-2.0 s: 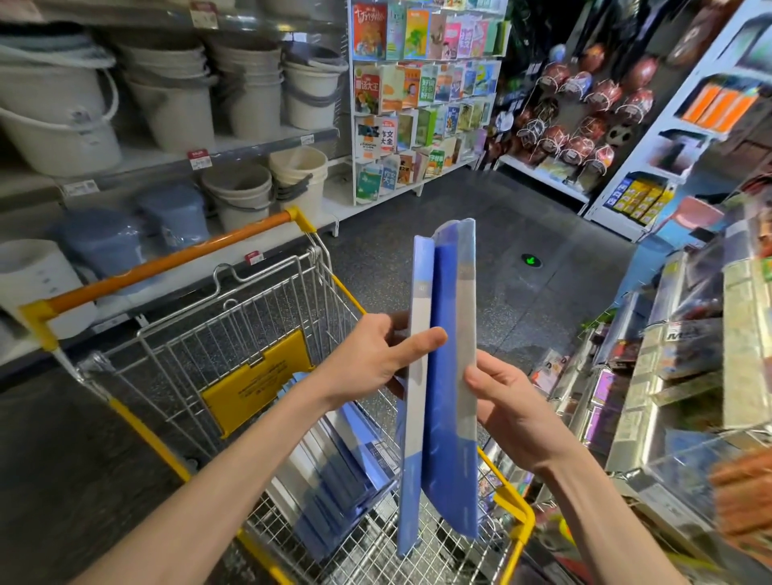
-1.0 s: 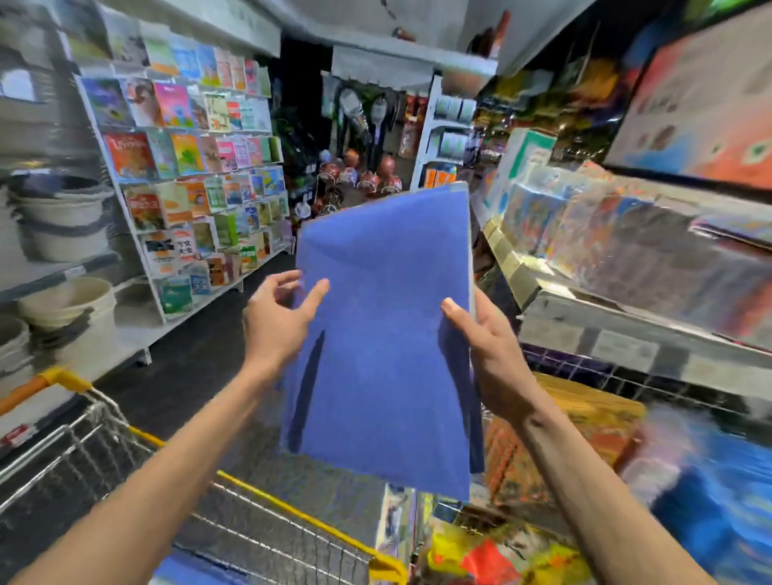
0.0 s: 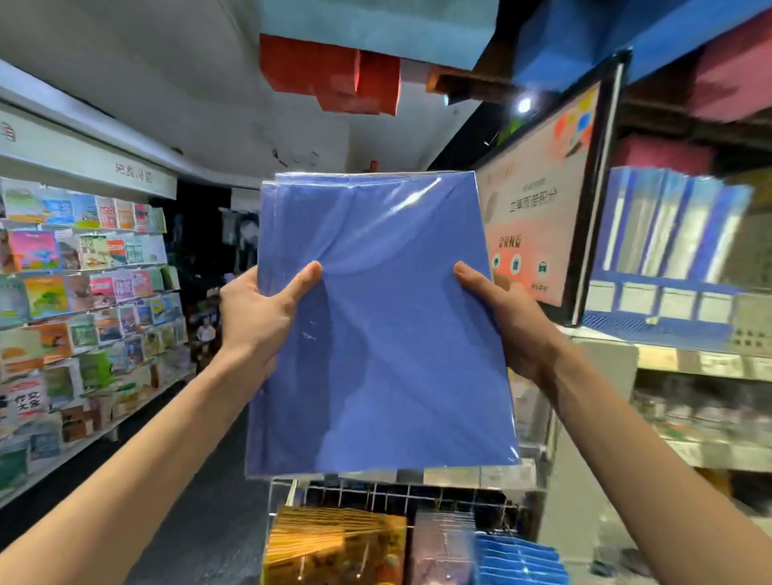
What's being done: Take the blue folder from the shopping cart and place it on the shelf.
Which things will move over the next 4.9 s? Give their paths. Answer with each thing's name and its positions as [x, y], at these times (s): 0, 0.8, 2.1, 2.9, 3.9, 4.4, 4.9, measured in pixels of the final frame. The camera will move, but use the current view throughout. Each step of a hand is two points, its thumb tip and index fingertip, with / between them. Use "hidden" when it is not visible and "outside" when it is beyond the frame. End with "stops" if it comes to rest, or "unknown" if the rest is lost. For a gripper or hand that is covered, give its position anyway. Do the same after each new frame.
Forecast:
blue plastic-wrapped folder: [381, 323] [578, 284] [736, 258] outside [760, 195] outside outside
blue plastic-wrapped folder: [386, 326] [575, 285] [711, 259] [684, 243] [682, 234] [682, 231] [682, 227]
left hand: [318, 266]/[306, 265] [522, 230]/[504, 229] [712, 196]/[691, 196] [702, 182]/[686, 174] [687, 182]/[669, 191] [684, 176]/[682, 178] [682, 177]/[680, 180]
right hand: [458, 268]/[442, 269] [655, 234]/[627, 238] outside/[757, 203] outside [766, 158]/[759, 177] outside outside

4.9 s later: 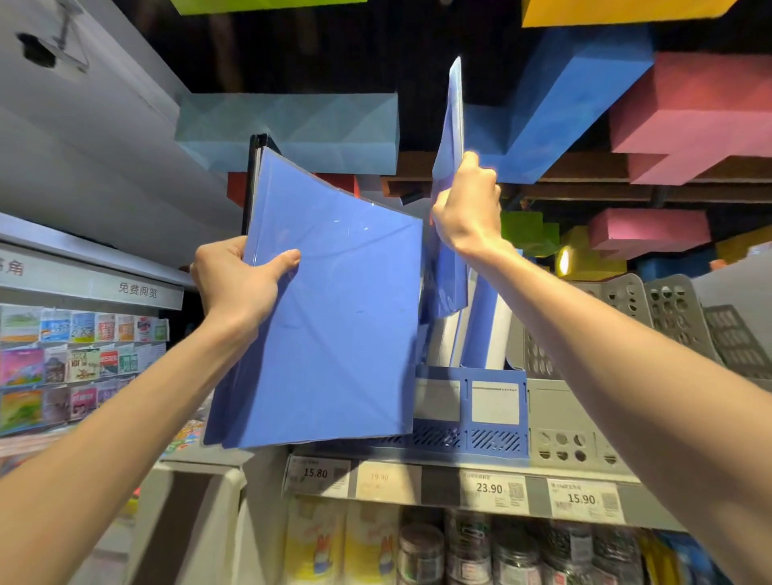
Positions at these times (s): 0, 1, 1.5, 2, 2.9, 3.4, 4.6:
blue plastic-wrapped folder: [449, 199] [432, 276] [427, 277] [426, 290] stops
blue plastic-wrapped folder: [328, 308] [320, 324] [319, 321] [326, 317] [653, 233] [603, 234] [485, 264]
left hand: [299, 252]/[283, 255] [287, 267]/[272, 269] [288, 263]/[273, 260] [291, 265]/[276, 261] [484, 297]/[473, 251] [456, 308]/[468, 274] [461, 324]/[462, 276]
right hand: [457, 188]/[464, 167] [433, 268]/[426, 278] [429, 283]/[412, 283] [450, 267]/[445, 276] [682, 185]/[682, 162] [625, 190]/[617, 192] [487, 241]/[492, 238]

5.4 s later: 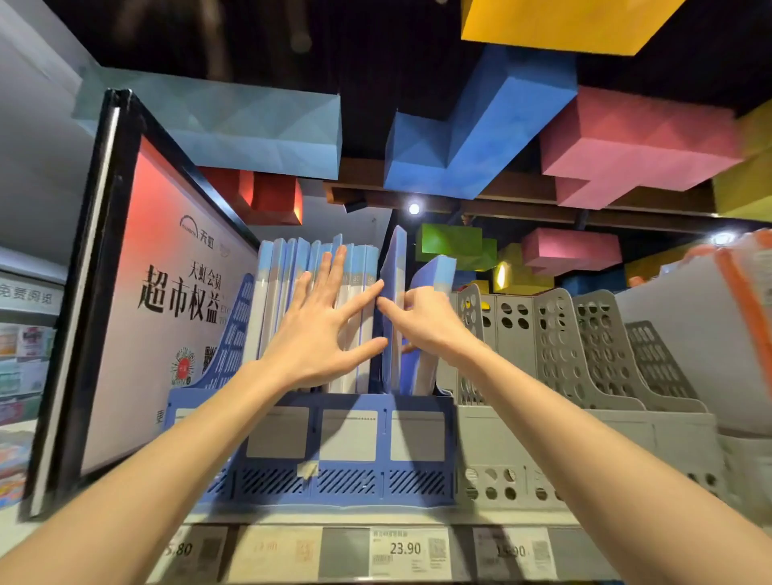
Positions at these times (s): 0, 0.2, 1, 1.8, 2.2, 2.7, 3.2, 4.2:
blue plastic-wrapped folder: [393, 311] [410, 324] [410, 324] [410, 324] hidden hidden hidden hidden
left hand: [384, 336]/[383, 276] [390, 338]/[384, 278] [407, 347]/[390, 275] [134, 381]/[150, 389] outside unknown
right hand: [382, 294]/[397, 322] [456, 266]/[450, 289] [420, 320]/[415, 297] [220, 370]/[221, 375] outside unknown

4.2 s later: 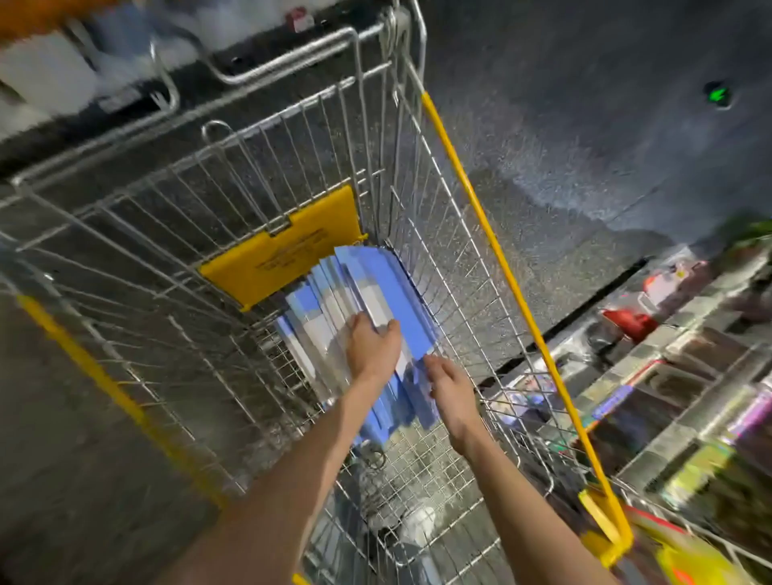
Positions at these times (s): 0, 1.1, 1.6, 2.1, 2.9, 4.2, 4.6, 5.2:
pair of blue folders: [396, 308] [408, 311] [406, 304] [396, 297] [431, 301] hidden hidden hidden
left hand: [392, 323]/[363, 316] [381, 312]/[355, 290] [389, 287]/[384, 277] [409, 272]/[380, 280] [603, 387]/[538, 352] unknown
right hand: [427, 366]/[415, 365] [429, 317]/[432, 320] [406, 335]/[420, 317] [410, 348]/[421, 336] [562, 371]/[581, 265] unknown

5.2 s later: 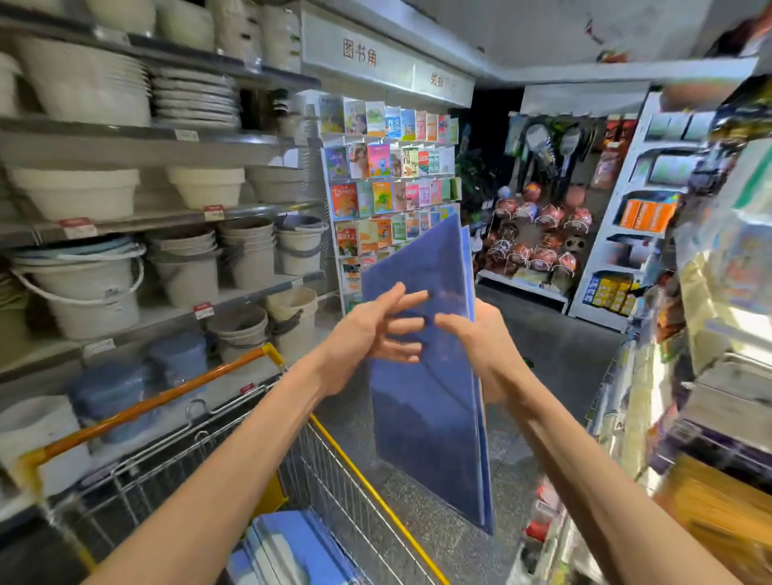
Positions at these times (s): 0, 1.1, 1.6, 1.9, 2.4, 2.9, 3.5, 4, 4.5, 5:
pair of blue folders: [428, 374] outside hidden hidden hidden hidden hidden hidden hidden hidden
left hand: [408, 287]/[430, 298] outside/[760, 129] outside unknown
right hand: [439, 321]/[424, 306] outside unknown

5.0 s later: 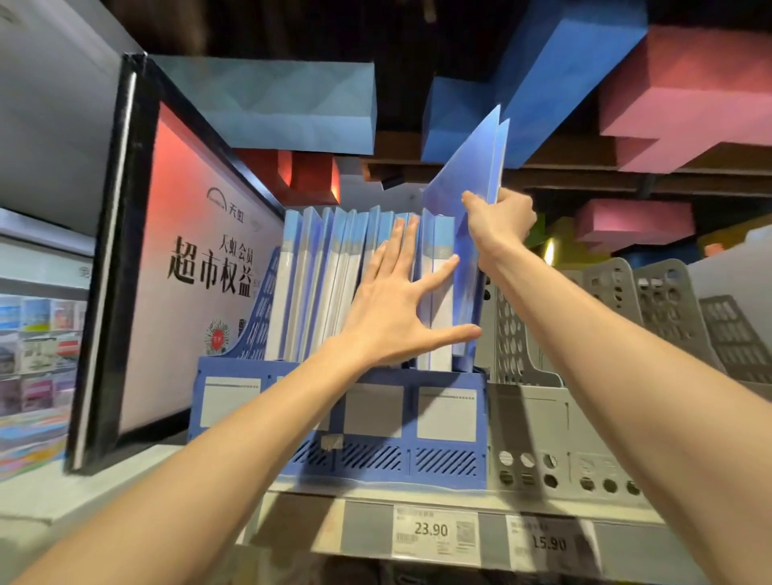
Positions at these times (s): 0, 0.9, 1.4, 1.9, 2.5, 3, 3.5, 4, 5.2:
pair of blue folders: [468, 241] [467, 277] [470, 296] [481, 295] [481, 295] hidden hidden hidden hidden
left hand: [478, 324]/[458, 250] [474, 352]/[452, 250] [471, 356]/[448, 243] [470, 350]/[451, 245] [311, 307]/[314, 306] outside unknown
right hand: [468, 189]/[473, 196] [447, 234]/[462, 276] [455, 263]/[447, 295] [459, 309]/[467, 294] [408, 295]/[403, 312] outside unknown

